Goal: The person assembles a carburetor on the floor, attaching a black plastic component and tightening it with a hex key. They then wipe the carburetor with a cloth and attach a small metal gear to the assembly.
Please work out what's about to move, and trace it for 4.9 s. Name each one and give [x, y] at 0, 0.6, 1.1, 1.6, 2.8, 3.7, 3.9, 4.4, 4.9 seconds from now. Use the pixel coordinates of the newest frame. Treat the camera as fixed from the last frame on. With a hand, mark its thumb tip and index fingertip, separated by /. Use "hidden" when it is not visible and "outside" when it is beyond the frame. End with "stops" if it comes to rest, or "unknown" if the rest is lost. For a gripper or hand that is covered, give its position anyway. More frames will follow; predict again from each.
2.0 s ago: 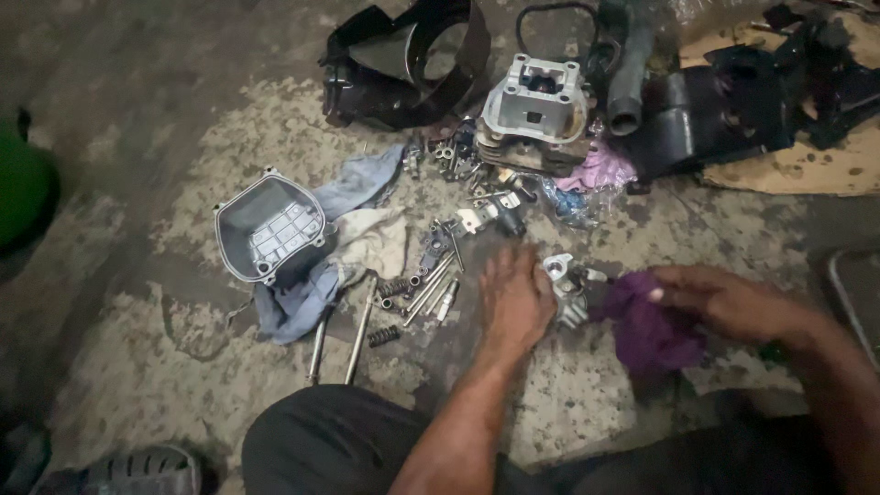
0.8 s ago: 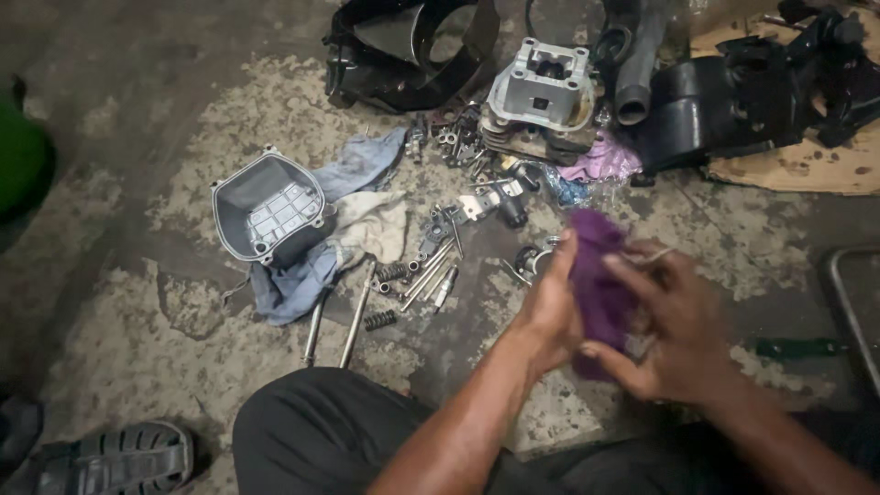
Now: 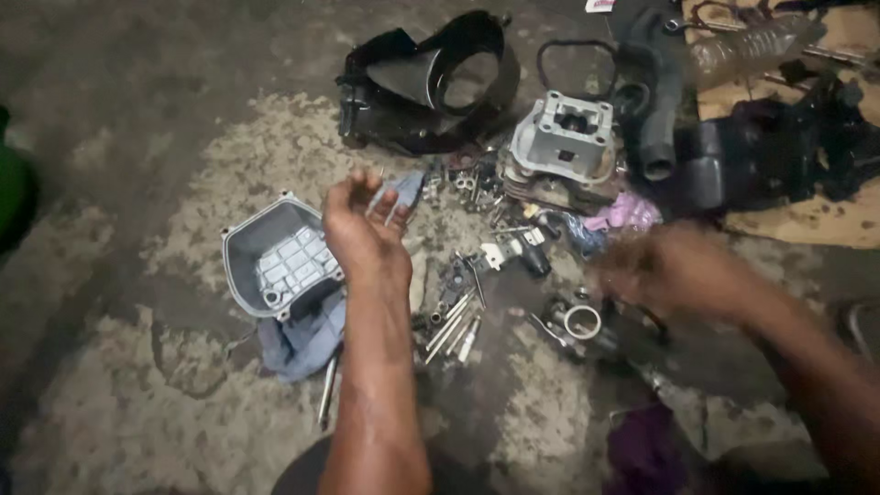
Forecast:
finned metal cylinder head: [564, 148] [566, 139] [339, 95] [266, 100] [288, 99] stops
metal hex key: [658, 347] [617, 371] stops
left hand: [343, 180]/[356, 177] [137, 171]/[152, 159] [158, 159]/[175, 147] [158, 180]/[177, 166] [233, 145]/[244, 138] [297, 118]/[306, 116] stops
right hand: [603, 289]/[602, 272] [556, 159]/[557, 76] [314, 61]/[341, 38] [241, 100]/[272, 65] [488, 188]/[460, 164] [516, 185]/[517, 180] [502, 176]/[500, 170] [492, 167]/[469, 139] [517, 164]/[492, 148]

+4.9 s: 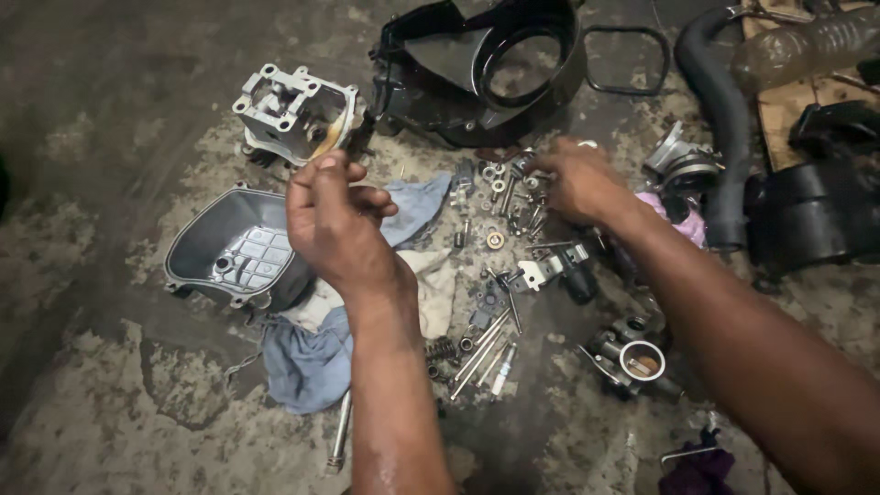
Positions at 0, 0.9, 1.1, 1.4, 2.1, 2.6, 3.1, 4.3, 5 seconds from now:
black plastic cylindrical component: [579, 282] [579, 282] [579, 282] [579, 282] [579, 282] [579, 282] [579, 282] [601, 308] [675, 278]
left hand: [326, 157]/[335, 156] [335, 155]/[347, 154] [329, 159]/[340, 157] [331, 157]/[344, 157] [329, 160]/[341, 159] [326, 155]/[337, 150] [429, 159]/[431, 152] [568, 340]/[607, 293] [701, 321]/[687, 259]
right hand: [558, 192]/[528, 171] [496, 183]/[498, 169] [498, 186]/[510, 176] [523, 175]/[524, 170] [523, 168]/[527, 162] [532, 135]/[528, 138] [745, 336]/[726, 336] [700, 345]/[688, 311] [702, 321]/[686, 281]

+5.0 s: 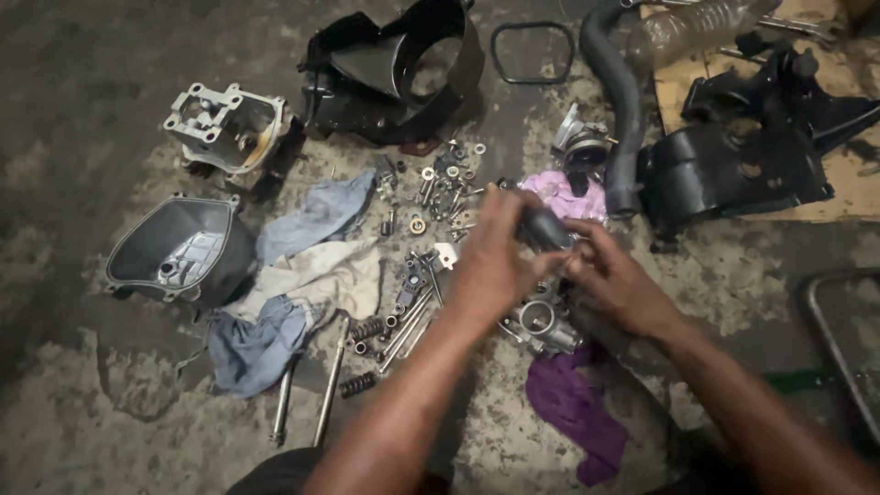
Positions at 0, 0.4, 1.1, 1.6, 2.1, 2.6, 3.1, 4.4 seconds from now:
silver carburetor: [540, 320] [540, 320] [540, 320] [544, 311] [595, 336] [661, 379] [563, 307] [473, 249]
black plastic cylindrical component: [545, 228] [572, 239] [574, 233] [619, 209] [754, 170] [698, 229] [643, 202] [635, 268]
left hand: [557, 259]/[536, 206] [536, 236]/[540, 215] [544, 244]/[536, 222] [552, 345]/[544, 263] [564, 383]/[597, 337] [620, 458]/[613, 380] [528, 302]/[513, 250] [408, 246]/[470, 216]
right hand: [567, 261]/[562, 232] [577, 247]/[574, 232] [585, 229]/[577, 225] [654, 179]/[619, 211] [796, 145]/[745, 172] [757, 183]/[681, 207] [680, 208]/[640, 200] [618, 224]/[581, 240]

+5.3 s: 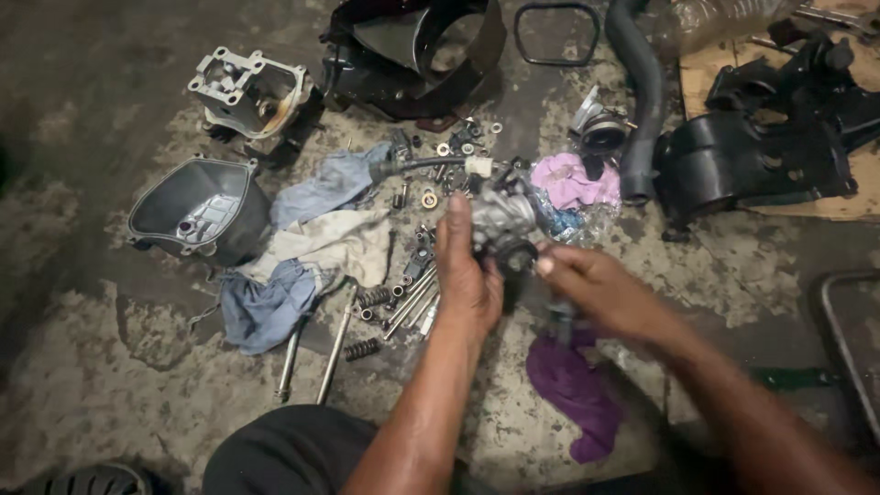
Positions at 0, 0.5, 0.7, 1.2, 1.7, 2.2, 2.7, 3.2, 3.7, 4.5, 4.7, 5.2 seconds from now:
silver carburetor: [500, 228] [530, 247] [530, 244] [539, 250] [540, 247] [539, 249] [521, 221] [533, 230] [536, 230] stops
black plastic cylindrical component: [561, 305] [601, 228] [600, 227] [564, 239] [567, 236] [563, 236] [499, 217] [538, 216] [548, 211] stops
left hand: [453, 201]/[477, 194] [529, 230]/[513, 208] [524, 230]/[503, 194] [517, 233]/[524, 207] [528, 228]/[533, 200] [530, 228]/[531, 199] [455, 208]/[484, 173] [486, 208]/[510, 173] [505, 207]/[515, 173] [508, 211]/[520, 181] stops
right hand: [554, 261]/[552, 290] [648, 192]/[609, 217] [647, 192]/[614, 210] [588, 224]/[582, 225] [568, 244]/[575, 221] [559, 263]/[576, 224] [620, 202]/[608, 196] [558, 242]/[556, 233] [560, 230]/[566, 219] [557, 238]/[568, 227] [552, 247]/[575, 224] [560, 241]/[565, 234]

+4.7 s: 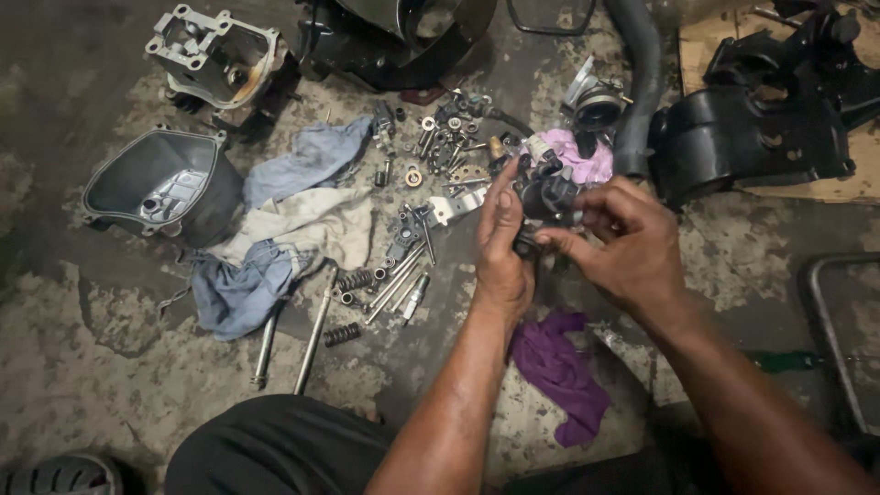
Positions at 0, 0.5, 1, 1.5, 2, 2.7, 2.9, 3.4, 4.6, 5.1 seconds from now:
silver carburetor: [536, 214] [537, 216] [540, 218] [564, 254] [565, 242] [557, 218] [556, 217] [554, 217] [530, 210] [573, 243]
black plastic cylindrical component: [551, 195] [552, 194] [552, 197] [592, 250] [592, 243] [588, 227] [585, 227] [581, 226] [546, 195] [585, 225]
metal hex key: [585, 355] [585, 355] [585, 355] [585, 355] [585, 355] [585, 355] [585, 355] [585, 355] [596, 294] [592, 199]
left hand: [503, 193]/[516, 161] [503, 192]/[518, 161] [509, 186]/[519, 165] [569, 217]/[578, 210] [568, 218]/[575, 201] [562, 209]/[557, 182] [562, 211]/[559, 184] [554, 208]/[554, 183] [514, 193]/[516, 169] [553, 214]/[562, 197]
right hand: [548, 234]/[574, 209] [557, 227]/[563, 220] [633, 182]/[637, 166] [606, 229]/[600, 198] [600, 223]/[615, 179] [587, 213]/[597, 191] [590, 196]/[595, 199] [592, 201]/[597, 202] [591, 322]/[579, 305] [628, 186]/[633, 173]

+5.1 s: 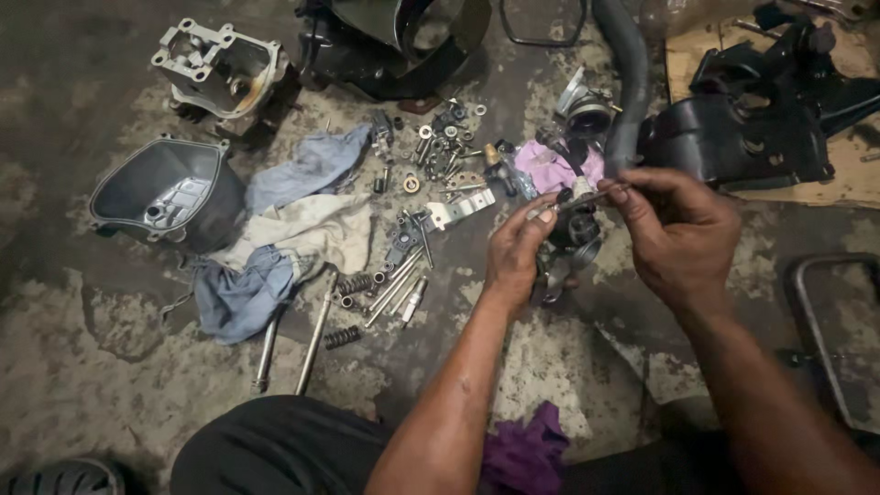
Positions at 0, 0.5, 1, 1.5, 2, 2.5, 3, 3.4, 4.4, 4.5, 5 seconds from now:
silver carburetor: [567, 245] [564, 243] [560, 239] [554, 234] [553, 240] [553, 239] [554, 238] [557, 240] [550, 240] [549, 240] [536, 223]
black plastic cylindrical component: [577, 227] [576, 225] [568, 218] [568, 223] [577, 228] [575, 224] [574, 226] [581, 231] [568, 231] [565, 231] [549, 204]
metal hex key: [583, 201] [580, 201] [580, 199] [601, 209] [589, 208] [588, 206] [601, 216] [592, 214] [604, 226] [601, 229] [566, 192]
left hand: [546, 217]/[555, 200] [546, 215]/[555, 200] [542, 208]/[549, 195] [544, 209]/[550, 192] [552, 212]/[555, 195] [545, 210]/[555, 195] [550, 213]/[557, 194] [557, 216]/[558, 196] [551, 211]/[559, 192] [552, 211]/[562, 193] [525, 196]/[517, 177]
right hand: [617, 189]/[621, 177] [613, 194]/[614, 183] [595, 204]/[596, 173] [634, 198]/[607, 183] [625, 200]/[609, 189] [631, 226]/[625, 209] [637, 216]/[609, 176] [627, 196]/[617, 176] [645, 222]/[601, 186] [640, 235]/[599, 201] [605, 202]/[602, 185]

